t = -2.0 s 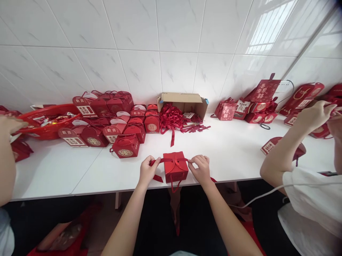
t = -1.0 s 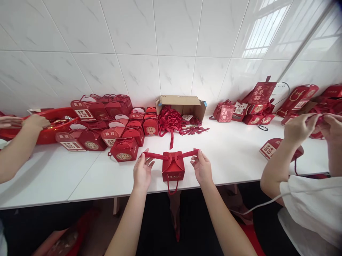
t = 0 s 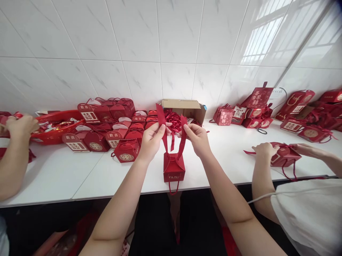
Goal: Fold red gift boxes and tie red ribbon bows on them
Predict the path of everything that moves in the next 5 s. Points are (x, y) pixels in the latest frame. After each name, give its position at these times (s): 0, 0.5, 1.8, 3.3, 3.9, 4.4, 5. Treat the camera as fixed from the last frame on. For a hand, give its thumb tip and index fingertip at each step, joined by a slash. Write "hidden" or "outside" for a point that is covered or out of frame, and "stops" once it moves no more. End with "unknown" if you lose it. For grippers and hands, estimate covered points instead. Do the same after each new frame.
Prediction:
red satin ribbon: (174, 155) (174, 139) (174, 137) (175, 163) (180, 161) (173, 159) (173, 163)
left hand: (166, 125)/(171, 123) (175, 136)/(175, 134) (163, 135)/(159, 128) (164, 160)/(156, 168) (173, 158)/(172, 153) (169, 160)/(167, 155) (168, 161)/(167, 163)
right hand: (184, 126)/(183, 130) (179, 134)/(175, 137) (192, 135)/(189, 135) (188, 161)/(191, 168) (188, 162)/(185, 164) (178, 158)/(175, 160) (176, 161)/(172, 162)

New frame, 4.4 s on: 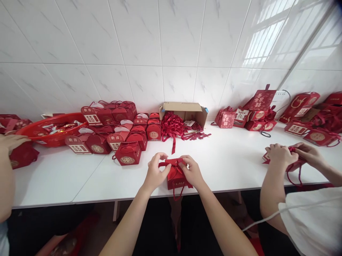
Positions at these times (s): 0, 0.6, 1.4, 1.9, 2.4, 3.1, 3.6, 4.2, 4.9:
red gift box with gold emblem: (176, 175) (177, 177) (175, 178) (175, 179) (175, 179) (177, 179) (175, 181) (175, 186) (173, 187)
red satin ribbon: (174, 163) (174, 167) (175, 166) (175, 166) (175, 165) (177, 166) (175, 169) (177, 177) (169, 180)
left hand: (170, 163)/(168, 158) (169, 165)/(168, 166) (170, 164)/(169, 165) (174, 164)/(171, 166) (175, 168)/(172, 163) (173, 166)/(172, 161) (174, 171)/(175, 170) (172, 174)/(174, 175) (169, 172)/(171, 174)
right hand: (179, 161)/(176, 164) (177, 164)/(173, 166) (178, 164)/(180, 160) (179, 166)/(175, 163) (180, 165)/(176, 168) (179, 168)/(177, 169) (177, 167)/(174, 169) (184, 183)/(180, 177) (182, 178)/(169, 178)

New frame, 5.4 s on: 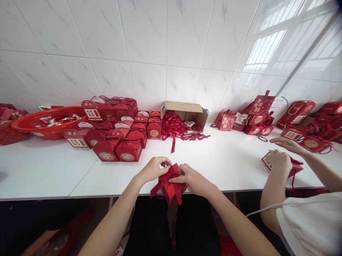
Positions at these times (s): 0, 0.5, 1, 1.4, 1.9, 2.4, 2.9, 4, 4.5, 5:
red satin ribbon: (169, 178) (169, 177) (169, 182) (170, 183) (170, 185) (175, 180) (180, 179) stops
left hand: (169, 167)/(172, 168) (169, 166)/(172, 167) (168, 172)/(172, 172) (170, 175)/(171, 175) (172, 176)/(168, 176) (178, 174)/(171, 178) (179, 178)/(171, 180) stops
right hand: (181, 182)/(169, 181) (180, 184)/(167, 181) (182, 181)/(171, 187) (180, 183)/(171, 187) (180, 183)/(170, 189) (183, 176)/(175, 183) (188, 173)/(187, 179) (190, 173)/(188, 177) (192, 174)/(192, 181) (190, 175)/(192, 182)

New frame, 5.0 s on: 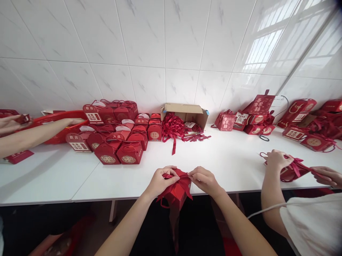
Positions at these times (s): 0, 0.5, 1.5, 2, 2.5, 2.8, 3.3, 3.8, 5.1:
red gift box with gold emblem: (176, 189) (177, 188) (227, 130) stops
red satin ribbon: (181, 178) (181, 178) (227, 125) stops
red gift box with gold emblem: (130, 153) (130, 153) (130, 153) (132, 153) (170, 172) (175, 174) (174, 173) (177, 172) (177, 173)
red satin ribbon: (174, 146) (174, 146) (174, 146) (174, 146) (174, 146) (174, 146) (179, 146) (258, 165) (206, 180)
left hand: (179, 177)/(171, 182) (181, 179)/(175, 183) (143, 161)/(129, 155) (140, 156)/(132, 152) (170, 183)/(163, 174) (168, 184)/(162, 183) (167, 181)/(168, 173) (174, 175)/(176, 169) (175, 163)/(178, 163)
right hand: (191, 176)/(193, 183) (195, 174)/(193, 181) (207, 170)/(215, 163) (190, 163)/(187, 155) (180, 152)/(177, 153) (185, 156)/(179, 148) (179, 155)/(177, 157) (294, 164)/(284, 164) (185, 161)/(187, 168)

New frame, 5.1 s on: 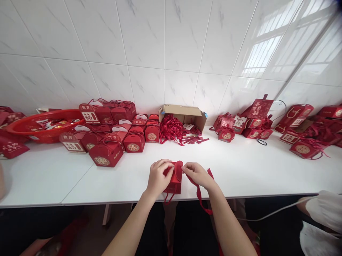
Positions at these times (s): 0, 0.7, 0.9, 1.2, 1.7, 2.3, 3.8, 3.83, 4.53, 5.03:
red gift box with gold emblem: (173, 178) (170, 179) (170, 179) (170, 178) (174, 184) (174, 186) (174, 182) stops
red satin ribbon: (199, 193) (189, 210) (187, 205) (226, 189) (174, 194) (171, 195) (174, 175) stops
left hand: (172, 167)/(175, 167) (168, 168)/(169, 162) (167, 173)/(166, 162) (167, 173)/(163, 164) (162, 172)/(158, 169) (161, 171)/(164, 175) (159, 167)/(152, 174) (159, 167)/(152, 174) (161, 169)/(152, 178) (159, 172)/(157, 173)
right hand: (182, 166)/(184, 172) (175, 164)/(175, 168) (179, 158)/(178, 162) (270, 186)/(268, 186) (167, 167)/(165, 168) (164, 171)/(163, 171) (191, 178)/(191, 177) (190, 180)/(191, 178) (191, 166)/(201, 175) (194, 170)/(198, 176)

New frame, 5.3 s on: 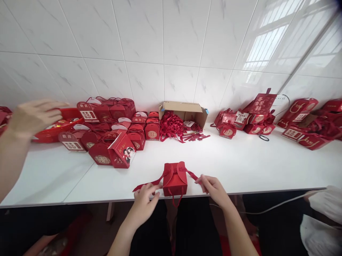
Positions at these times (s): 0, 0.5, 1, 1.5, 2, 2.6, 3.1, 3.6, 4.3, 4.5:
red gift box with gold emblem: (175, 179) (175, 179) (175, 179) (175, 179) (175, 179) (175, 179) (175, 179) (175, 179) (165, 178) (166, 179)
red satin ribbon: (175, 171) (175, 169) (175, 169) (176, 169) (177, 168) (180, 143) (176, 147) (175, 154) (163, 171) (166, 173)
left hand: (158, 191)/(162, 186) (149, 174)/(152, 166) (133, 156)/(134, 156) (160, 136)/(160, 131) (171, 135)/(173, 129) (185, 138)/(182, 146) (171, 140)/(173, 134) (151, 152)/(148, 143) (156, 172)/(152, 169) (158, 172)/(154, 174)
right hand: (201, 174)/(196, 184) (198, 168)/(193, 168) (213, 153)/(208, 153) (201, 136)/(198, 135) (197, 133)/(196, 141) (187, 141)/(182, 134) (188, 144)/(179, 146) (210, 150)/(205, 149) (176, 167)/(175, 167) (172, 172)/(178, 175)

